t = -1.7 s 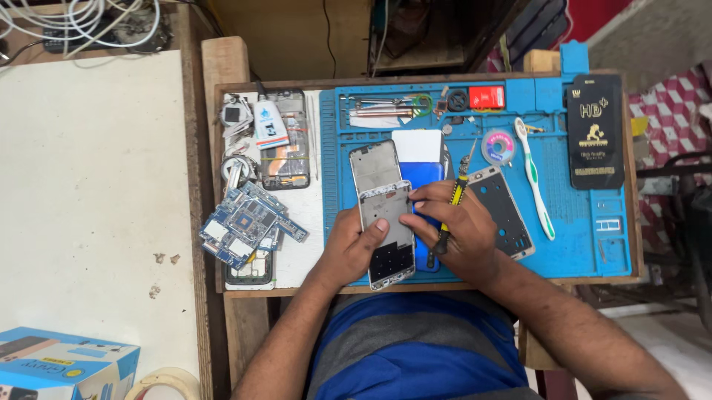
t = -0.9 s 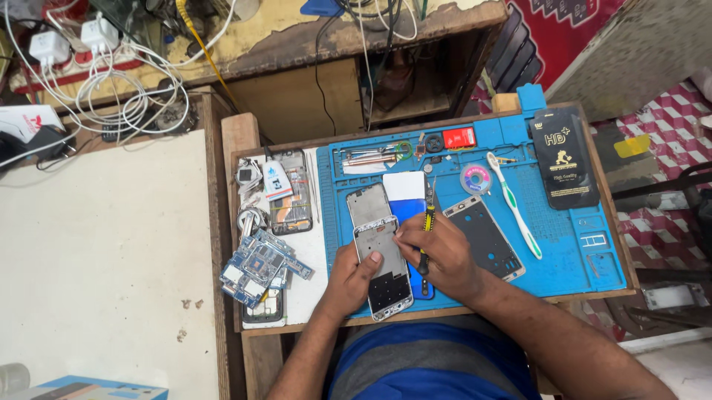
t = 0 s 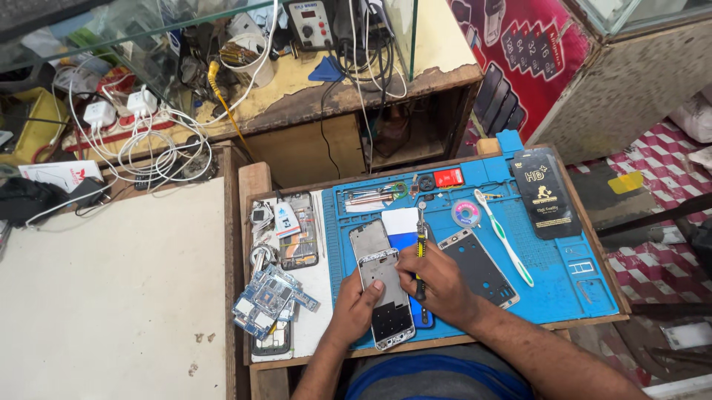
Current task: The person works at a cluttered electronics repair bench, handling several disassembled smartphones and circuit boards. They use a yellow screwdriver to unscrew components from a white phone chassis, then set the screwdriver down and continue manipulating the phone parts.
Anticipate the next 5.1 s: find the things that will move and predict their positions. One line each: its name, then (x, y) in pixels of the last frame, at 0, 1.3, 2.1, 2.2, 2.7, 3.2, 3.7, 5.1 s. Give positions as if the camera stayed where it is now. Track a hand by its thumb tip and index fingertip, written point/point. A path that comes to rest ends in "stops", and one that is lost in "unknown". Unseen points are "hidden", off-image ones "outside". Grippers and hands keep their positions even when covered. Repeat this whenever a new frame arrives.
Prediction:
yellow and black screwdriver: (421, 254) (428, 254) (445, 241) (448, 239) (573, 193) (513, 204) (478, 234) (437, 287)
left hand: (381, 281)/(388, 267) (369, 286)/(397, 267) (367, 284)/(398, 269) (366, 284)/(398, 269) (366, 283)/(397, 272) (369, 279)/(397, 265) (363, 275)/(393, 260) (374, 278)/(384, 266)
right hand: (400, 274)/(402, 263) (407, 269)/(409, 259) (417, 256)/(423, 246) (418, 253)/(426, 244) (526, 188)/(542, 177) (480, 202)/(488, 197) (486, 237)/(453, 220) (409, 277)/(408, 267)

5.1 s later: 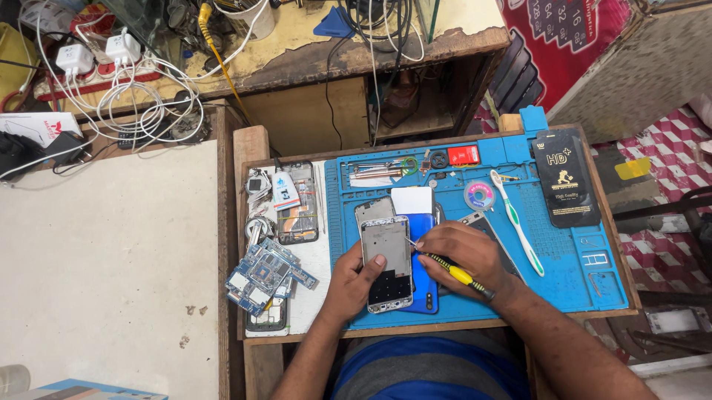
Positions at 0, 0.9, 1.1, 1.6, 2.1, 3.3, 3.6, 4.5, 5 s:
left hand: (381, 256)/(391, 243) (382, 261)/(392, 253) (381, 261)/(390, 253) (380, 264)/(387, 243) (385, 266)/(391, 245) (385, 257)/(394, 242) (385, 258)/(397, 245) (387, 262)/(401, 257) (387, 263)/(401, 258)

